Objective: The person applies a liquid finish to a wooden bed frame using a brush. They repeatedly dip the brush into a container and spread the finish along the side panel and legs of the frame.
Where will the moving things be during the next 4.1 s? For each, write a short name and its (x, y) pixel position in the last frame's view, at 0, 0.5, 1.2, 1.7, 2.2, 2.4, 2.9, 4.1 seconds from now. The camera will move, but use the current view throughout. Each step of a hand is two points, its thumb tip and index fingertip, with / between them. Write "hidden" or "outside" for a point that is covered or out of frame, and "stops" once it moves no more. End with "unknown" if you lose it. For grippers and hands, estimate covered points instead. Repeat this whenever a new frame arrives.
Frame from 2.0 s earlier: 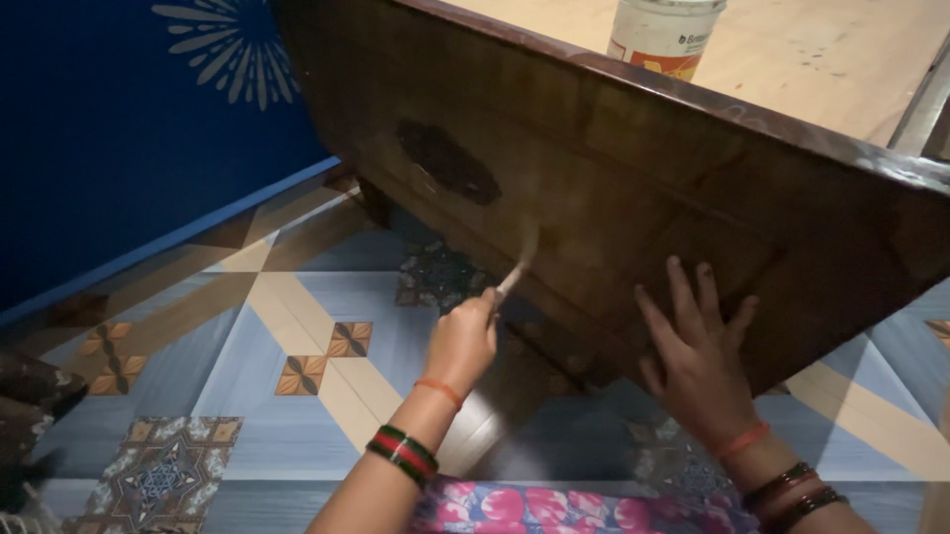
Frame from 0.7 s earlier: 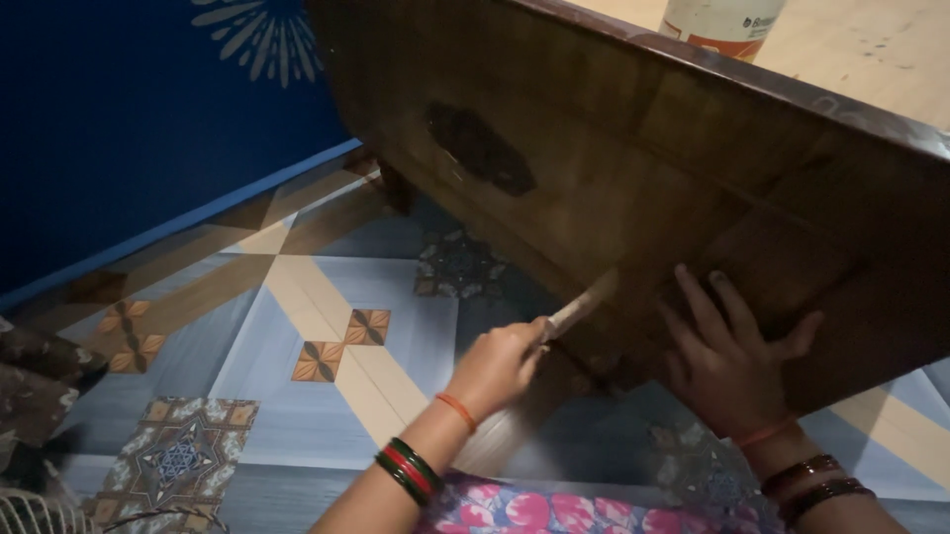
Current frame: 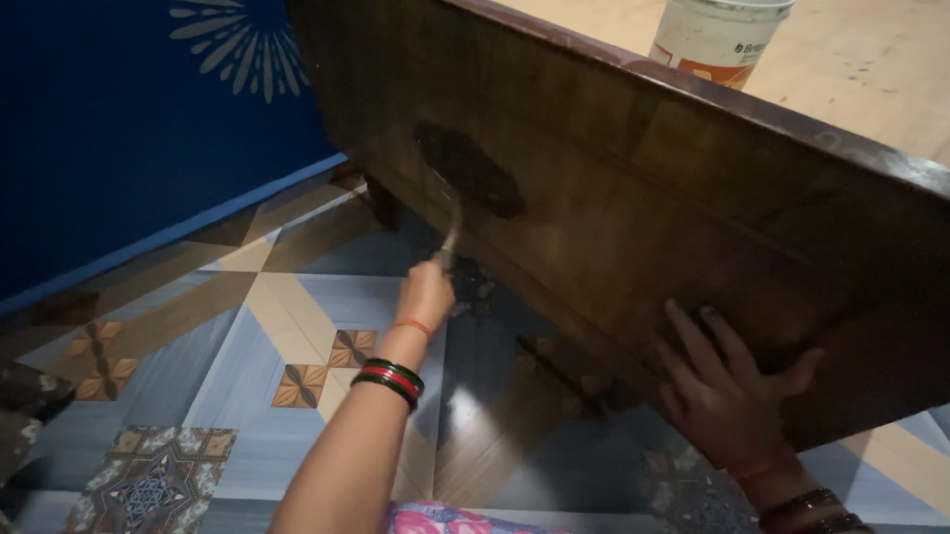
paintbrush with pale bristles and dark handle: (447, 246) (511, 327) (439, 228) (442, 264) (422, 240) (449, 269) (420, 207) (399, 218)
left hand: (443, 279)/(445, 269) (491, 352)/(505, 328) (441, 245)/(445, 236) (443, 293)/(447, 276) (428, 268)/(427, 250) (435, 298)/(440, 280) (419, 236)/(417, 215) (390, 266)/(387, 218)
right hand: (664, 372)/(659, 345) (663, 384)/(660, 355) (683, 379)/(675, 344) (651, 390)/(634, 361) (518, 262)/(498, 210) (514, 254)/(496, 204) (527, 257)/(501, 210) (534, 258)/(509, 212)

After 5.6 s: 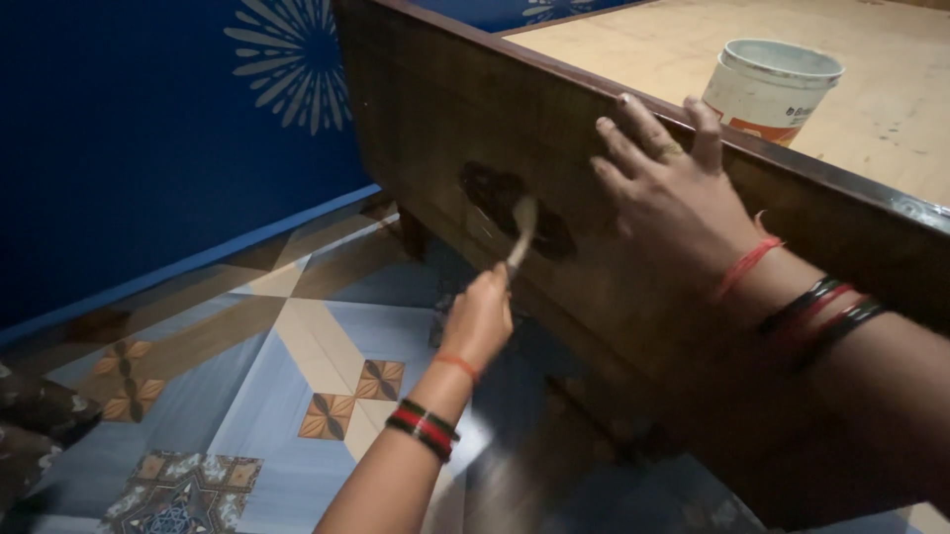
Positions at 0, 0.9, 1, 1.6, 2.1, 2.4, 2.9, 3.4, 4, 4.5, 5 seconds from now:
paintbrush with pale bristles and dark handle: (514, 260) (473, 246) (489, 244) (530, 280) (509, 303) (525, 278) (525, 252) (528, 260) (548, 317) (524, 304) (521, 298)
left hand: (505, 295)/(505, 268) (476, 275)/(470, 261) (491, 274)/(489, 257) (523, 313)/(522, 286) (504, 334)/(502, 307) (517, 319)/(514, 290) (529, 281)/(518, 258) (539, 285)/(541, 285) (551, 348)/(544, 321) (504, 351)/(512, 305) (491, 339)/(504, 292)
right hand: (626, 206)/(597, 158) (632, 224)/(586, 156) (625, 221)/(587, 153) (620, 213)/(583, 152) (623, 208)/(579, 156) (619, 207)/(580, 155) (610, 219)/(582, 156) (607, 214)/(580, 154) (614, 218)/(584, 157) (608, 228)/(580, 156) (610, 212)/(576, 156)

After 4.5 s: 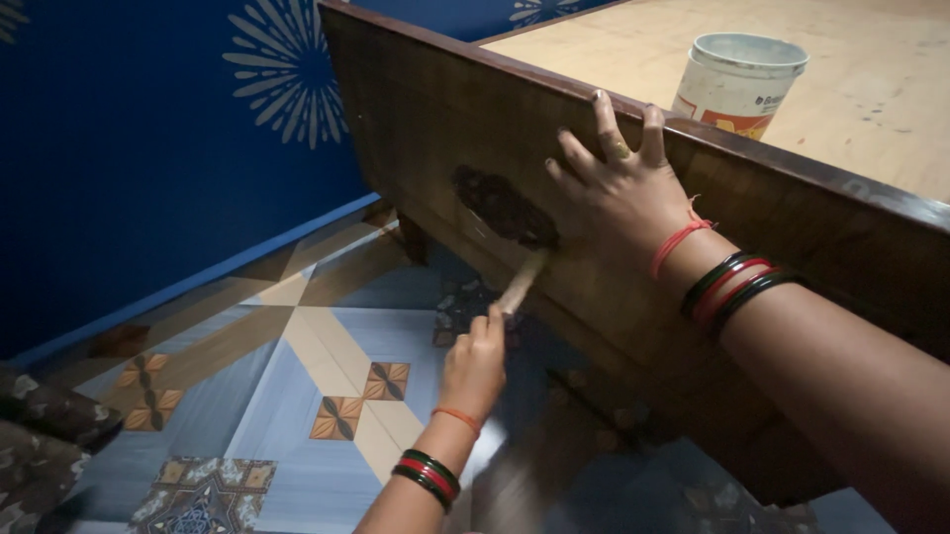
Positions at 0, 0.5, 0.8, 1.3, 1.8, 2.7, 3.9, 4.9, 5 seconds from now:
paintbrush with pale bristles and dark handle: (508, 303) (505, 297) (527, 292) (535, 307) (542, 304) (485, 236) (436, 224) (451, 244) (474, 265)
left hand: (491, 348)/(496, 304) (477, 337)/(488, 292) (506, 335)/(508, 290) (533, 332)/(528, 306) (539, 338)/(535, 314) (470, 262)/(474, 236) (442, 247)/(436, 230) (452, 265)/(453, 252) (475, 282)/(475, 271)
right hand: (581, 225)/(550, 158) (582, 211)/(547, 159) (579, 215)/(545, 160) (582, 214)/(545, 158) (581, 228)/(547, 160) (575, 209)/(555, 151) (582, 209)/(559, 153) (571, 200)/(555, 150) (577, 196)/(552, 151)

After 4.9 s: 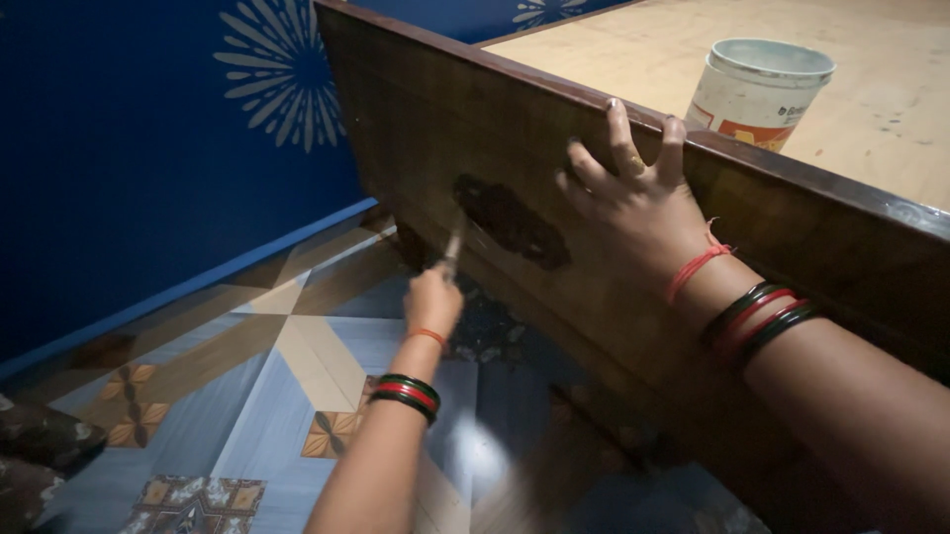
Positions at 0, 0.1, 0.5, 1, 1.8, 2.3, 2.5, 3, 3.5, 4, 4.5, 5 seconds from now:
paintbrush with pale bristles and dark handle: (450, 260) (473, 282) (533, 374) (449, 305) (534, 374) (443, 290) (420, 251) (466, 274) (396, 266) (420, 247) (498, 329) (542, 389)
left hand: (450, 282)/(452, 268) (474, 300)/(474, 288) (522, 392)/(528, 372) (447, 320)/(448, 308) (513, 393)/(526, 372) (441, 310)/(442, 296) (422, 269)/(423, 255) (462, 299)/(464, 287) (403, 286)/(402, 277) (426, 264)/(423, 254) (496, 353)/(503, 334) (538, 419)/(548, 409)
right hand: (579, 221)/(563, 168) (585, 217)/(559, 169) (580, 227)/(559, 171) (588, 222)/(568, 168) (588, 219)/(562, 163) (596, 211)/(573, 157) (593, 212)/(572, 160) (601, 221)/(573, 163) (606, 213)/(576, 164) (592, 227)/(571, 176) (565, 226)/(555, 172) (576, 260)/(533, 187)

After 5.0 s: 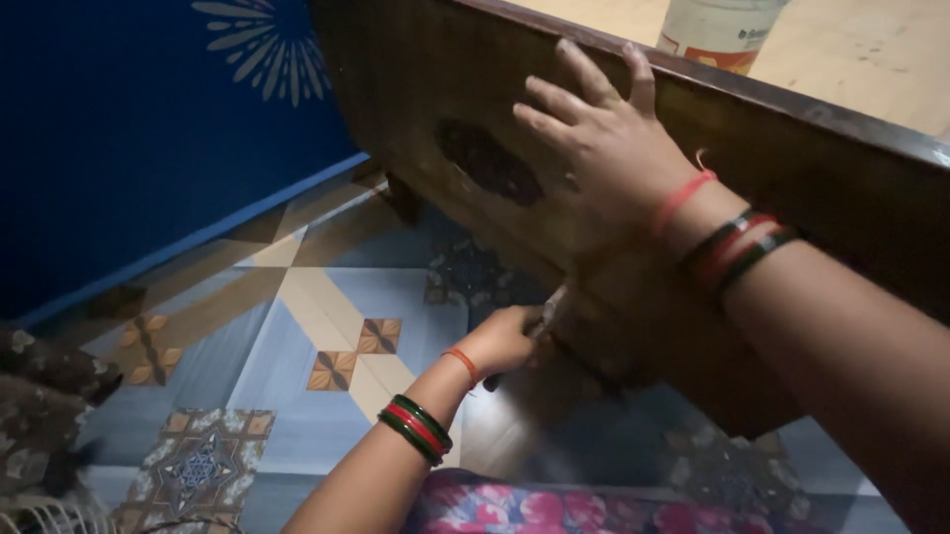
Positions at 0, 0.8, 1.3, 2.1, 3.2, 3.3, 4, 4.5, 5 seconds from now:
paintbrush with pale bristles and dark handle: (543, 316) (581, 309) (700, 227) outside outside outside (698, 440) (664, 421) (673, 416)
left hand: (539, 343)/(549, 334) (583, 348)/(603, 326) (529, 243)/(537, 224) (626, 156)/(675, 69) (642, 131)/(603, 48) (663, 113)/(624, 25) (549, 341)/(530, 307) (557, 391)/(543, 361) (559, 392)/(549, 359)
right hand: (567, 183)/(522, 111) (593, 351)/(567, 305) (683, 264)/(681, 226) outside outside outside (742, 456)/(710, 428) (675, 426)/(665, 409) (684, 433)/(671, 416)

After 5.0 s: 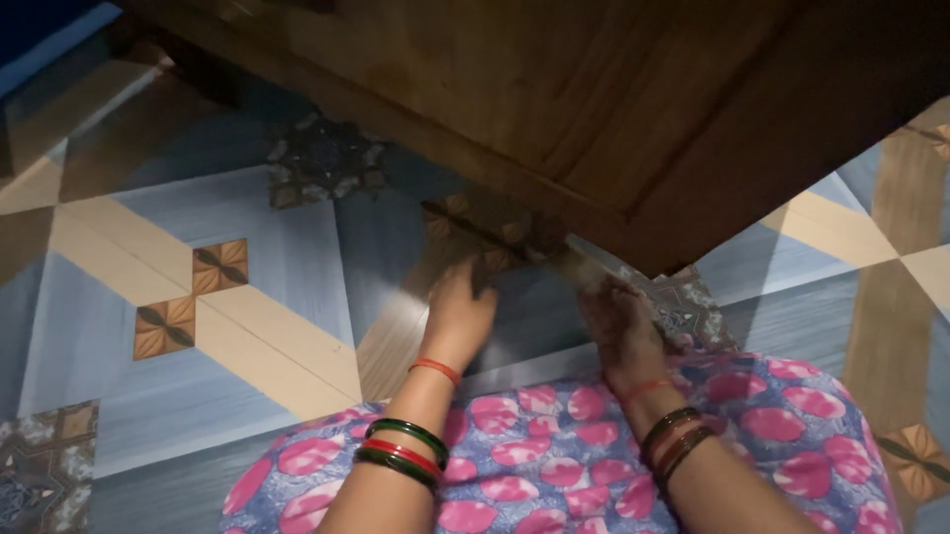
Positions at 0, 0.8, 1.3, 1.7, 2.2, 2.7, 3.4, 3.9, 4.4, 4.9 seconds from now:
paintbrush with pale bristles and dark handle: (612, 280) (603, 294) (620, 276) (623, 273) (626, 273) (626, 273) (641, 274) (632, 269) (633, 267) (565, 292)
left hand: (491, 289)/(470, 254) (492, 286)/(473, 252) (493, 287)/(473, 254) (493, 286)/(469, 257) (491, 286)/(469, 254) (489, 285)/(468, 254) (488, 284)/(465, 255) (491, 284)/(472, 255) (489, 284)/(470, 255) (531, 287)/(549, 295)
right hand: (626, 295)/(609, 281) (641, 292)/(615, 282) (646, 285)/(623, 275) (652, 274)/(624, 269) (645, 273)/(623, 265) (650, 274)/(624, 265) (675, 272)/(652, 261) (661, 275)/(641, 266) (666, 275)/(648, 267) (568, 316)/(556, 283)

